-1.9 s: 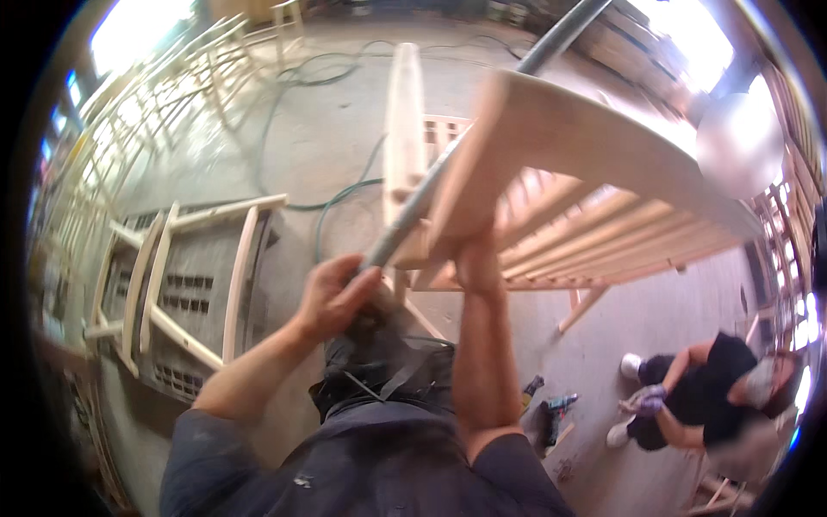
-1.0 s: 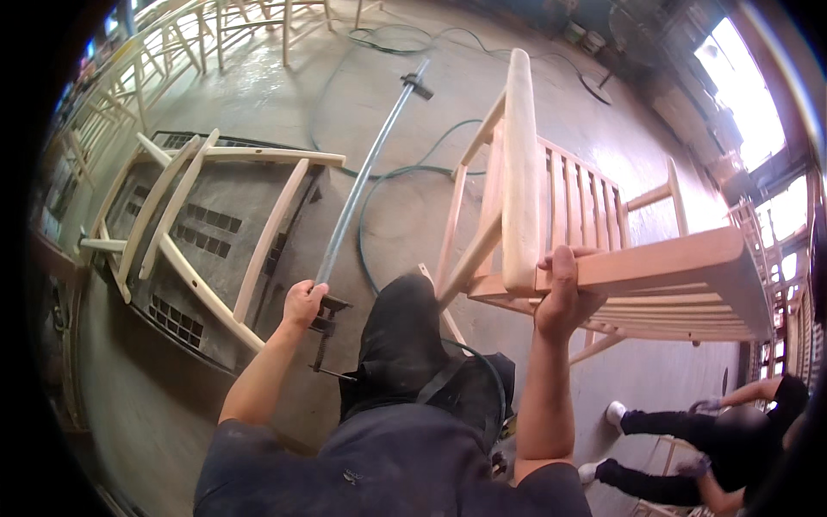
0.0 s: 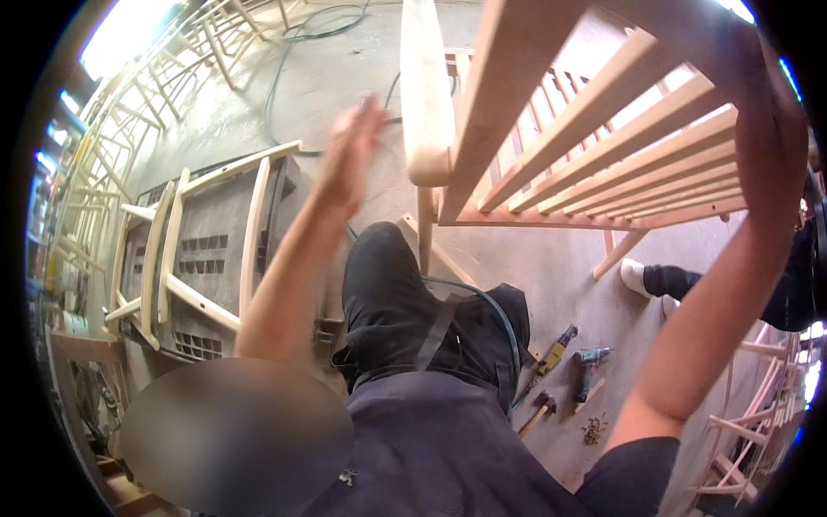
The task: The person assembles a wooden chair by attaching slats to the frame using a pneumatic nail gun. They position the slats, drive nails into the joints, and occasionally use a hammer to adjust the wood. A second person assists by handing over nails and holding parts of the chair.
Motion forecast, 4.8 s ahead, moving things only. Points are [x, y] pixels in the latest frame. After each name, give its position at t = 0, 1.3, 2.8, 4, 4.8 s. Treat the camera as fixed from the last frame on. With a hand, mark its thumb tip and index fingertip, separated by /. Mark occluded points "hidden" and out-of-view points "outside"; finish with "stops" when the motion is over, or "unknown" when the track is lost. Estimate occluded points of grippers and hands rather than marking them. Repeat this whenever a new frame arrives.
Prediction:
slatted wooden armchair: [569, 155] [571, 177] [494, 170] [496, 183] [469, 147]
left hand: [362, 103]/[380, 109] [473, 165]/[455, 141] [380, 139]/[352, 109] [412, 141]/[365, 176] [289, 124]/[258, 120]
right hand: [743, 86]/[755, 63] [588, 358]/[593, 351] [531, 382]/[552, 376] [529, 387]/[544, 382] [530, 381]/[542, 376]

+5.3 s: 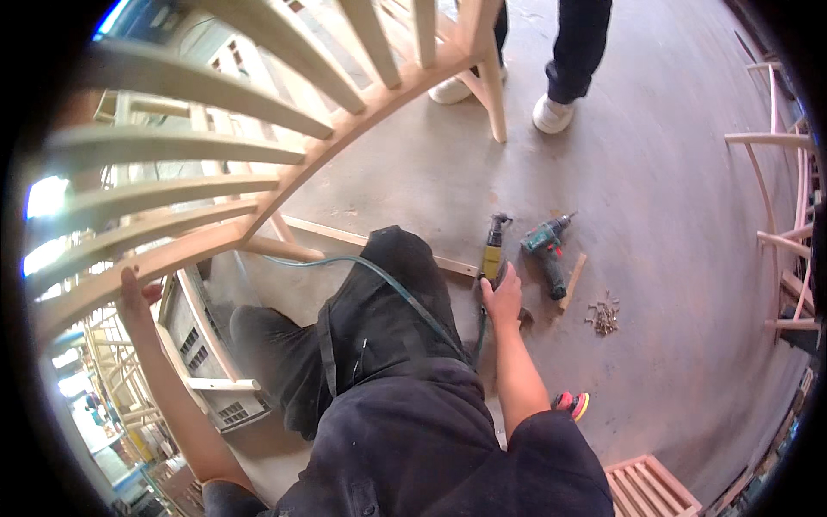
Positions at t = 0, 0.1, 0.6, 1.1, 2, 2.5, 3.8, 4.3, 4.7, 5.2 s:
slatted wooden armchair: [258, 129] [264, 133] [222, 146] [155, 186] [126, 220] [124, 222] [121, 232] [127, 225] [128, 228] [128, 232]
yellow and black pneumatic angle driver: [492, 256] [495, 251] [522, 263] [235, 280] [200, 273] stops
left hand: [125, 271]/[136, 267] [129, 261]/[140, 253] [134, 274]/[155, 246] [111, 283]/[132, 218] [108, 297]/[137, 240] [105, 303]/[134, 232] [103, 295]/[122, 253] [107, 285]/[123, 250] stops
right hand: [487, 282]/[510, 267] [480, 266]/[508, 255] [520, 270]/[521, 269] [240, 303]/[250, 283] [210, 299]/[218, 280] [210, 303]/[217, 290] [208, 310]/[213, 287] [211, 310]/[218, 289] stops

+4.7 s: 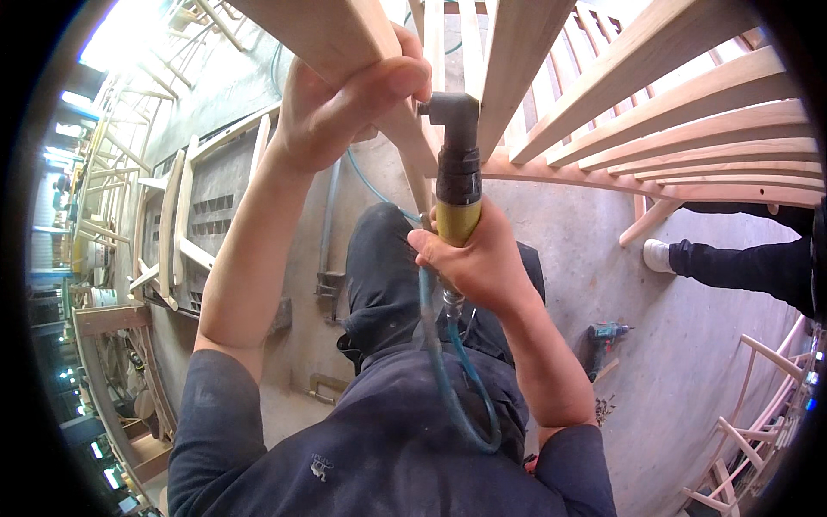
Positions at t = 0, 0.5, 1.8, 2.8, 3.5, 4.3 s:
slatted wooden armchair: [566, 106] [563, 111] [569, 117] [522, 108] [562, 114] [577, 114]
yellow and black pneumatic angle driver: [457, 200] [459, 199] [468, 197] [481, 204] [449, 200] [459, 198]
left hand: [400, 87]/[414, 69] [394, 89]/[416, 69] [392, 100]/[416, 65] [258, 33]/[424, 58] [246, 32]/[407, 75] [233, 40]/[403, 70]
right hand: [416, 236]/[437, 219] [418, 235]/[439, 224] [434, 230]/[448, 206] [435, 223]/[452, 213] [408, 224]/[428, 207] [427, 232]/[444, 210]

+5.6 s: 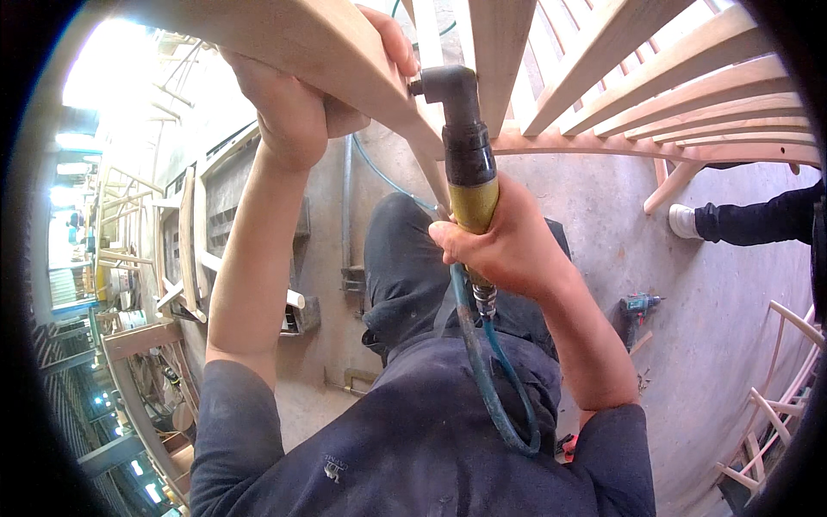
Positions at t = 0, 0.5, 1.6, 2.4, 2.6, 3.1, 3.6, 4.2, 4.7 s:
slatted wooden armchair: [569, 80] [570, 83] [566, 65] [576, 67] [571, 65] [577, 69] [583, 76] [580, 66] [607, 79]
yellow and black pneumatic angle driver: [472, 184] [473, 185] [473, 177] [472, 183] [472, 180] [472, 182] [470, 181] [494, 166] [571, 259]
left hand: [197, 54]/[386, 63] [210, 50]/[387, 60] [218, 51]/[397, 66] [206, 57]/[386, 66] [230, 44]/[392, 61] [205, 53]/[386, 65] [215, 46]/[389, 69] [231, 59]/[404, 69] [413, 192]/[404, 170]
right hand: [438, 229]/[453, 204] [437, 228]/[455, 206] [437, 177]/[452, 175] [438, 190]/[452, 186] [442, 190]/[455, 185] [438, 188]/[451, 184] [434, 178]/[448, 177] [469, 163]/[476, 159] [543, 254]/[554, 238]

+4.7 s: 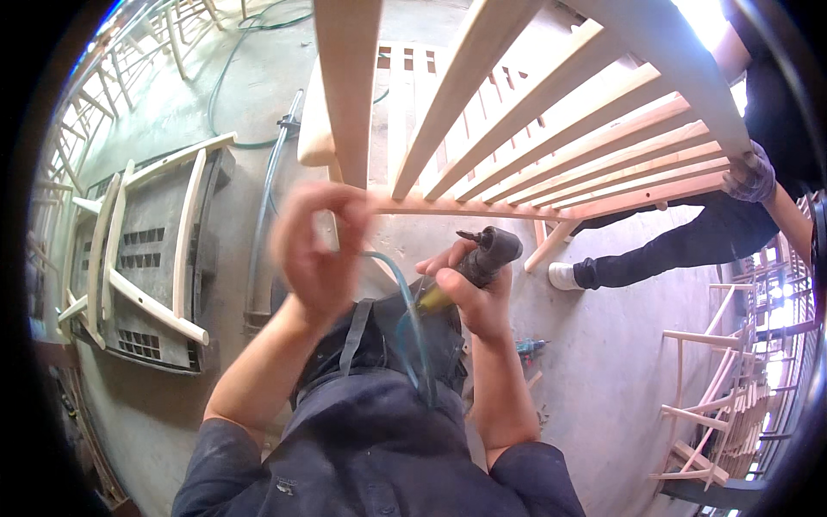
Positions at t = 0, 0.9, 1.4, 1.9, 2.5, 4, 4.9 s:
slatted wooden armchair: [498, 149] [498, 149] [498, 149] [482, 163] [466, 159] [464, 171] [487, 159]
yellow and black pneumatic angle driver: [463, 277] [471, 328] [484, 312] [468, 282] [443, 278] [490, 295] [488, 318]
left hand: [363, 209]/[358, 195] [465, 297]/[460, 288] [371, 238]/[320, 197] [298, 105]/[288, 99] [293, 120]/[269, 87] [256, 130]/[255, 121] [340, 132]/[325, 100]
right hand: [441, 274]/[449, 263] [454, 307]/[464, 295] [463, 300]/[472, 294] [448, 283]/[451, 275] [435, 276]/[435, 272] [488, 288]/[486, 285] [486, 320]/[487, 321]

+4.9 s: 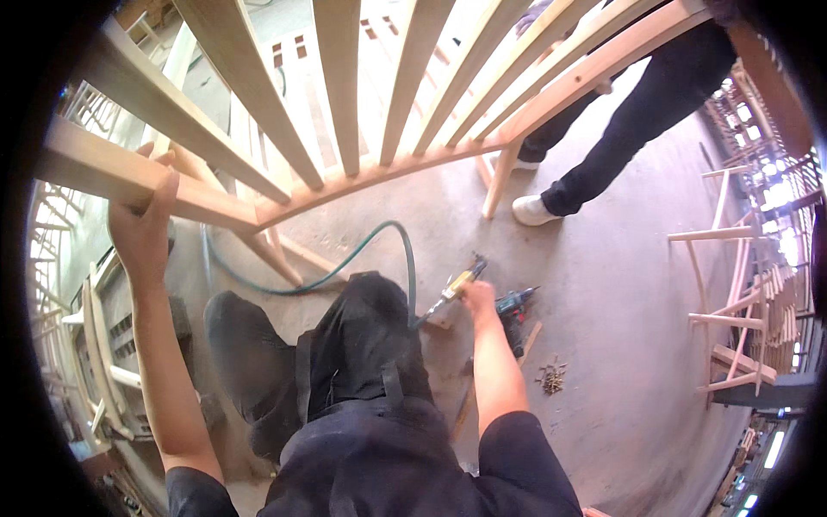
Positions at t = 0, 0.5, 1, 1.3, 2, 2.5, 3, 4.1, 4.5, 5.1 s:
long metal bar clamp: [207, 265] [207, 265] [207, 265] [207, 265] [207, 265] [207, 265] [207, 265] [207, 265] [198, 249] [199, 242]
slatted wooden armchair: [349, 116] [388, 95] [416, 87] [401, 88] [393, 77] [394, 73] [391, 80] [229, 118] [208, 115] [146, 149]
left hand: [169, 173]/[157, 149] [179, 178]/[170, 158] [148, 190]/[129, 164] [167, 193]/[159, 172] [117, 196]/[112, 191] [104, 215]/[100, 201] [108, 209]/[102, 217] [257, 376]/[236, 380] [255, 366]/[235, 364] [255, 349]/[231, 349]
right hand: [461, 284]/[463, 285] [572, 103]/[602, 86] [563, 83]/[590, 69] [565, 98]/[586, 79] [598, 63]/[572, 56] [607, 77]/[577, 59] [609, 80]/[582, 59] [297, 208]/[289, 145] [161, 208]/[200, 129] [94, 200]/[146, 108]

